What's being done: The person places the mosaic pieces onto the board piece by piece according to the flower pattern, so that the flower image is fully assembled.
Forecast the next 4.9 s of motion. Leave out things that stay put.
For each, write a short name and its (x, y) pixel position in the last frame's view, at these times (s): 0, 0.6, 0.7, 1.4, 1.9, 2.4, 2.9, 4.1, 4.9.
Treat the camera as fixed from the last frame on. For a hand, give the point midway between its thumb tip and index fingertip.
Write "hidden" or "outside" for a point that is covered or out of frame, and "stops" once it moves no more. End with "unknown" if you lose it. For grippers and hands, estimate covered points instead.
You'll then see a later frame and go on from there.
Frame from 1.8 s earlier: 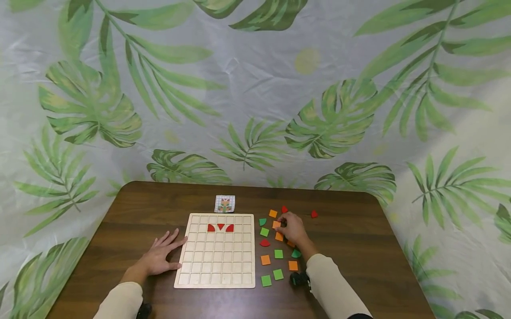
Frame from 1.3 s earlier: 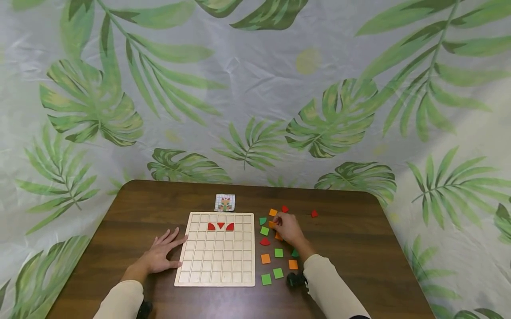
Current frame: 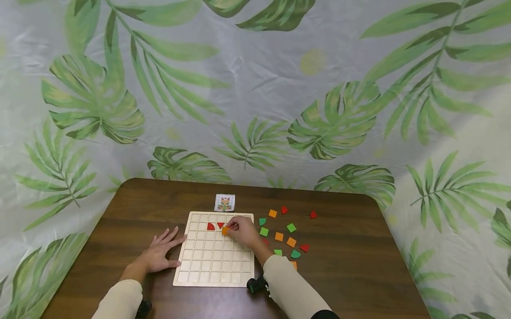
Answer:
orange square tile: (225, 230) (211, 233) stops
right hand: (231, 229) (218, 231) (217, 231) (216, 231) (214, 233) (214, 234) (226, 233) (278, 235) (280, 236)

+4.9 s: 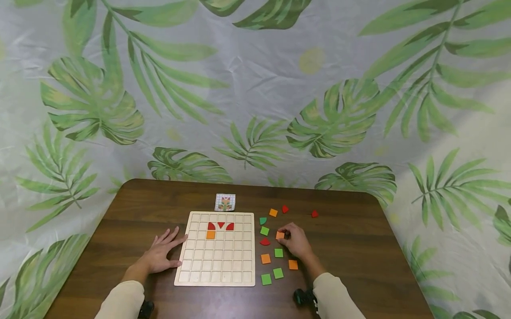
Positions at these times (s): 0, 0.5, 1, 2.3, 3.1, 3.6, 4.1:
orange square tile: (280, 235) (280, 235) (278, 235) (230, 228) (221, 233) stops
right hand: (281, 235) (281, 235) (280, 234) (235, 226) (225, 229) (223, 231) (222, 233)

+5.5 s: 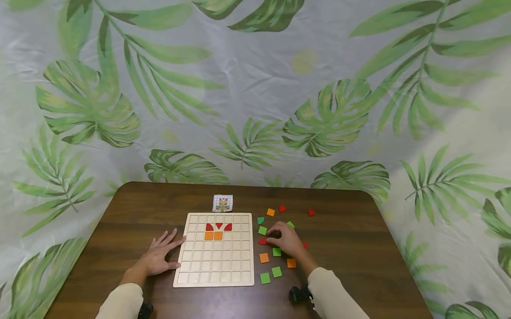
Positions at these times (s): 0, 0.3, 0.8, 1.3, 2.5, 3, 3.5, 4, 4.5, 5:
orange square tile: (289, 239) (289, 239) (289, 239) (289, 240) (277, 237) (256, 234) (239, 234) (231, 234) (228, 233) (226, 235)
right hand: (270, 236) (283, 237) (288, 238) (291, 238) (281, 235) (260, 232) (244, 231) (236, 230) (233, 229) (231, 232)

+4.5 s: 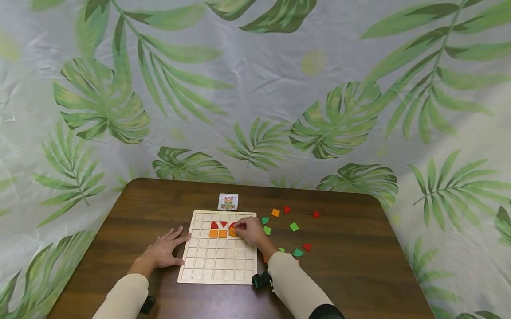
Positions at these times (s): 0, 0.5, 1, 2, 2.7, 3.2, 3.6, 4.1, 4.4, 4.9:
orange square tile: (268, 258) (268, 258) (268, 258) (268, 258) (268, 258) (267, 257) (267, 257) (264, 254) (261, 250) (243, 245)
right hand: (237, 228) (236, 231) (235, 232) (263, 239) (269, 256) (270, 257) (271, 257) (268, 252) (263, 248) (246, 243)

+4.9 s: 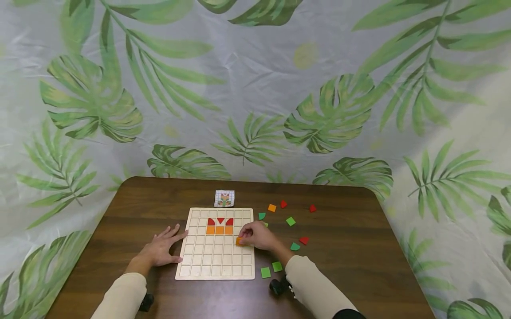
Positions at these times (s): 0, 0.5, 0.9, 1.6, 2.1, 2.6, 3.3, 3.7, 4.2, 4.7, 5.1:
orange square tile: (240, 241) (226, 239) (219, 237) stops
right hand: (243, 239) (229, 237) (223, 235) (222, 237) (221, 238) (221, 239) (241, 234) (266, 234) (292, 240) (297, 244) (296, 244)

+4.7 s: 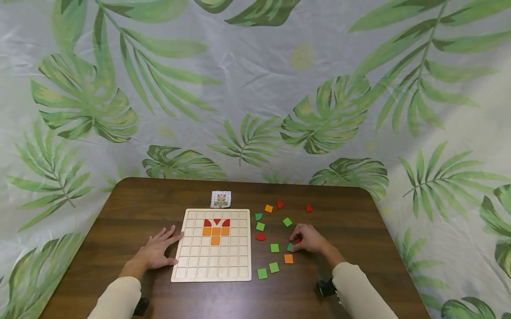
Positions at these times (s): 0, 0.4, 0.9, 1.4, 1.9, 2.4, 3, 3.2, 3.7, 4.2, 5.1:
teal green quarter-circle tile: (291, 247) (290, 246) (289, 244) (275, 236) (254, 233) (235, 235) (226, 239) stops
right hand: (293, 245) (293, 245) (291, 243) (278, 234) (258, 231) (240, 233) (231, 236) (230, 237) (227, 239) stops

